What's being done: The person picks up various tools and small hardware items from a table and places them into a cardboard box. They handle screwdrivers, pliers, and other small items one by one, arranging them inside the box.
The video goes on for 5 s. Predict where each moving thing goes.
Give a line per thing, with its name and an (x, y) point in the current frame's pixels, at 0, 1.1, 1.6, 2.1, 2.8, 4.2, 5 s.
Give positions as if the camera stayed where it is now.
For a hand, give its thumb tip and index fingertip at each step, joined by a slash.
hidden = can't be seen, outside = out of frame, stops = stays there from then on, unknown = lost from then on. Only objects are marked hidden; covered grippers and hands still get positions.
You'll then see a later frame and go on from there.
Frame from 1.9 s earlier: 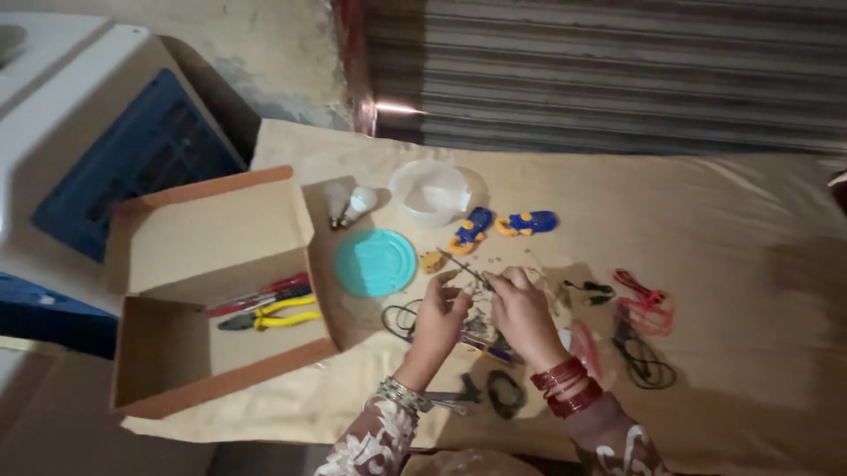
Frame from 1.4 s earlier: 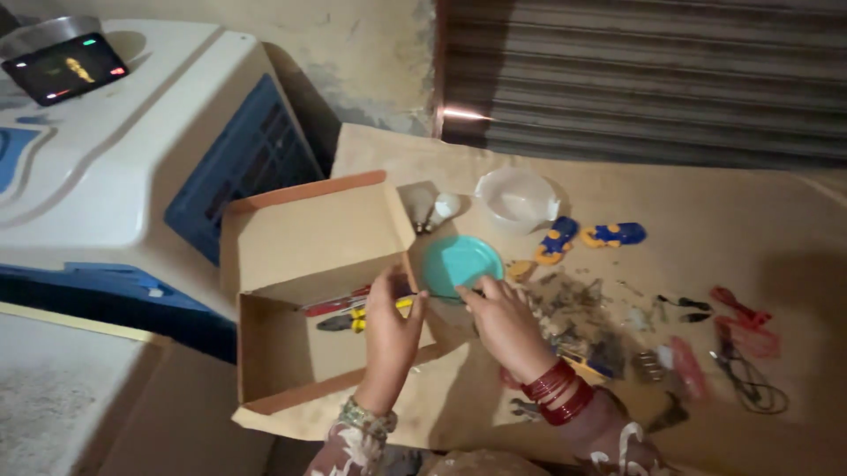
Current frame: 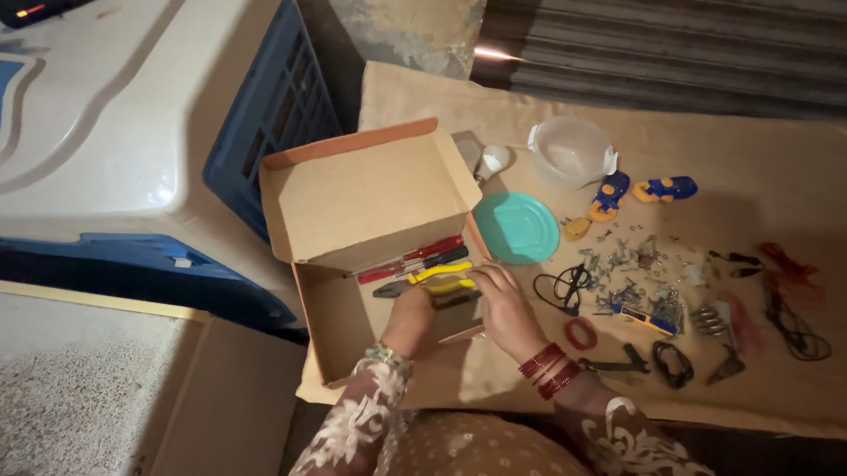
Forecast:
blue and yellow screwdriver: (643, 319) (643, 319) (643, 319) (643, 319) (637, 317) (623, 265) (438, 251)
left hand: (427, 305)/(429, 304) (431, 293)/(434, 298) (462, 278)/(461, 271) (546, 279)/(547, 274) (612, 314)/(614, 311) (675, 295)/(653, 282) (435, 273)/(429, 260)
right hand: (489, 297)/(470, 274) (482, 302)/(475, 294) (490, 298)/(482, 282) (562, 296)/(556, 277) (696, 322)/(687, 310) (649, 305)/(654, 290) (489, 297)/(484, 285)

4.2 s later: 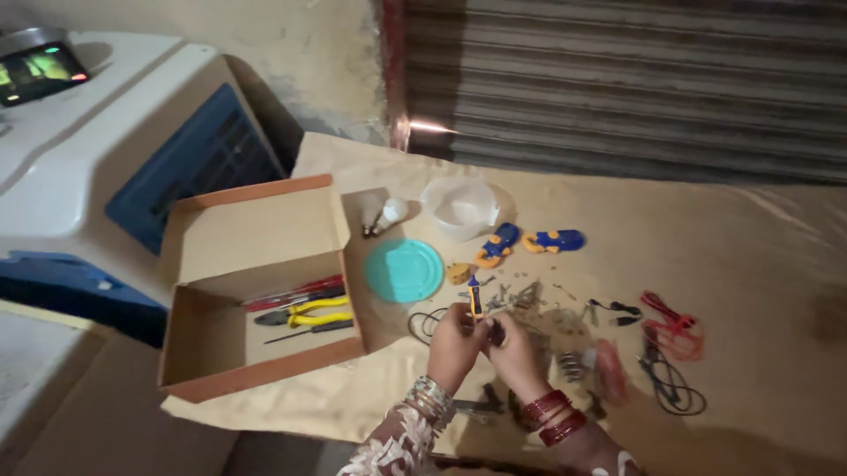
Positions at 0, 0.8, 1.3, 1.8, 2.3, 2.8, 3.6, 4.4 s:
blue and yellow screwdriver: (474, 300) (288, 277) (301, 330) (298, 324) (287, 330) (290, 336) (297, 335) (298, 333)
left hand: (486, 322)/(474, 311) (275, 291)/(275, 281) (277, 326)/(281, 326) (276, 317)/(287, 305) (266, 326)/(269, 321) (267, 331)/(271, 334) (279, 330)/(283, 332) (276, 327)/(279, 330)
right hand: (479, 335)/(488, 322) (313, 313)/(313, 304) (313, 318)/(310, 311) (305, 329)/(310, 327) (310, 336)/(318, 330) (317, 348)/(328, 348) stops

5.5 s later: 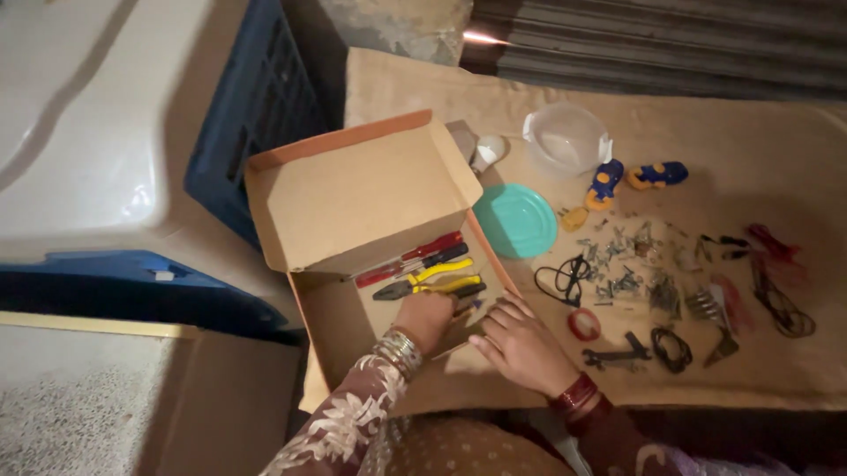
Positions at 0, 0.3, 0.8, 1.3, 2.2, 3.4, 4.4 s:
thin silver metal tool: hidden hidden hidden hidden (623, 365) (628, 367) (683, 299)
left hand: (445, 316)/(446, 314) (442, 308)/(445, 308) (456, 298)/(442, 291) (535, 280)/(524, 277) (622, 322)/(611, 324) (616, 341)/(611, 329) (649, 327)/(655, 295)
right hand: (473, 340)/(487, 332) (476, 337)/(490, 332) (485, 331)/(490, 318) (567, 307)/(566, 295) (745, 337)/(740, 328) (745, 326)/(747, 320) (683, 300)/(681, 288)

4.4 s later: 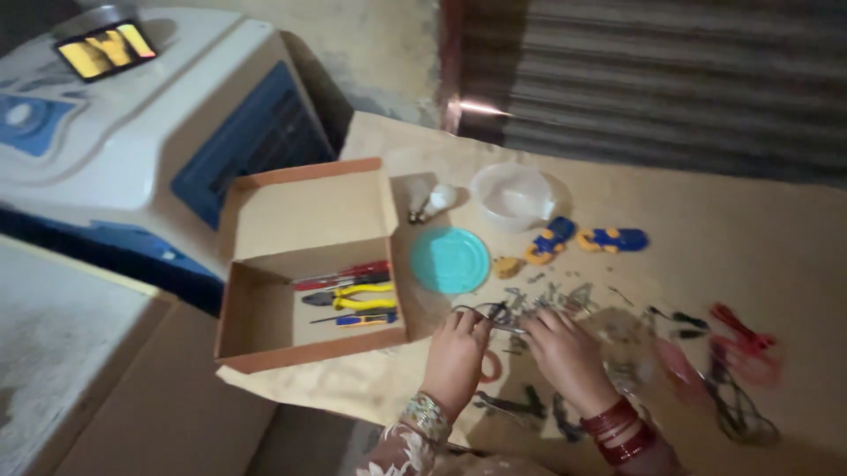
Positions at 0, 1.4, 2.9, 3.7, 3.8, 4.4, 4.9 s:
thin silver metal tool: (507, 329) (367, 325) (384, 323) (367, 325) stops
dark pointed blade tool: (626, 421) (626, 421) (626, 421) (626, 421) (626, 421) (626, 421) (612, 439)
left hand: (479, 354)/(489, 323) (351, 317)/(354, 322) (371, 322)/(379, 319) (465, 330)/(469, 322) (484, 344)/(490, 334) (517, 394)/(519, 369) (519, 398)/(523, 369)
right hand: (527, 337)/(527, 324) (378, 313)/(375, 276) (378, 315)/(380, 283) (482, 331)/(481, 314) (505, 339)/(504, 324) (605, 428)/(598, 402) (608, 442)/(605, 415)

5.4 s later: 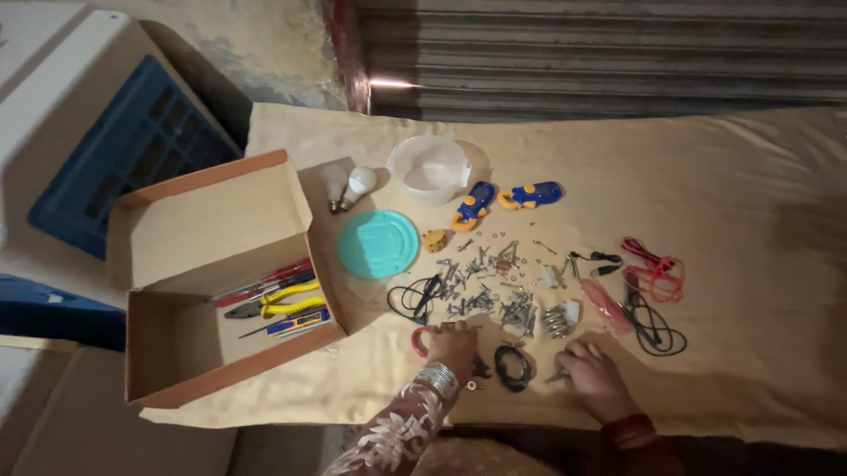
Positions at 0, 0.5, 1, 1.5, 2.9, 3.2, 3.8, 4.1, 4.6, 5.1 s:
dark pointed blade tool: (561, 374) (561, 344) (581, 323) (584, 324) (362, 311) (260, 293) (261, 305) (279, 323) (320, 343) (305, 342)
metal spring coil with white base: (561, 317) (561, 317) (551, 320) (547, 328) (550, 319) stops
left hand: (467, 366)/(469, 337) (466, 372)/(468, 338) (460, 357)/(468, 338) (460, 358)/(466, 337) (356, 294)/(362, 293) (267, 284)/(278, 283) (263, 315)/(269, 314) (287, 341)/(290, 339) (312, 353)/(315, 347) (291, 339)/(295, 337)
right hand: (566, 377)/(562, 371) (551, 342)/(553, 331) (566, 319)/(569, 307) (578, 316)/(574, 311) (365, 314)/(363, 296) (315, 298)/(322, 268) (285, 303)/(295, 292) (289, 317)/(289, 308) (290, 310)/(282, 294) (294, 318)/(284, 302)

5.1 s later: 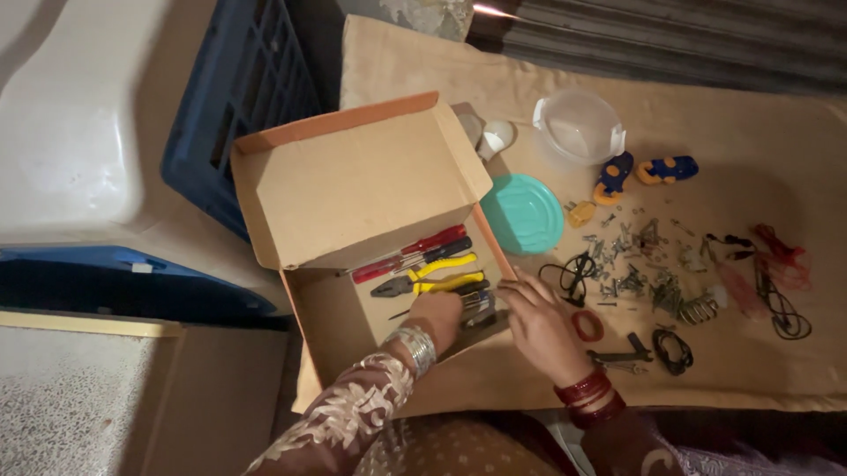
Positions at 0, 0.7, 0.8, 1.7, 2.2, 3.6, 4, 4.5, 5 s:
dark T-shaped wrench: (621, 356) (621, 356) (621, 356) (614, 351) (632, 348) (508, 266) (483, 258) (496, 256) (473, 263)
left hand: (451, 319)/(452, 316) (470, 276)/(464, 274) (486, 271)/(479, 266) (591, 347)/(596, 326) (611, 346)/(612, 323) (471, 276)/(467, 263) (438, 270)/(438, 259) (459, 262)/(461, 254) (443, 269)/(446, 261)
right hand: (514, 311)/(499, 291) (523, 308)/(515, 289) (533, 304)/(528, 288) (662, 358)/(647, 335) (676, 355)/(669, 345) (549, 270)/(541, 255) (535, 260)/(531, 241) (586, 312)/(578, 299) (580, 268)/(578, 255)

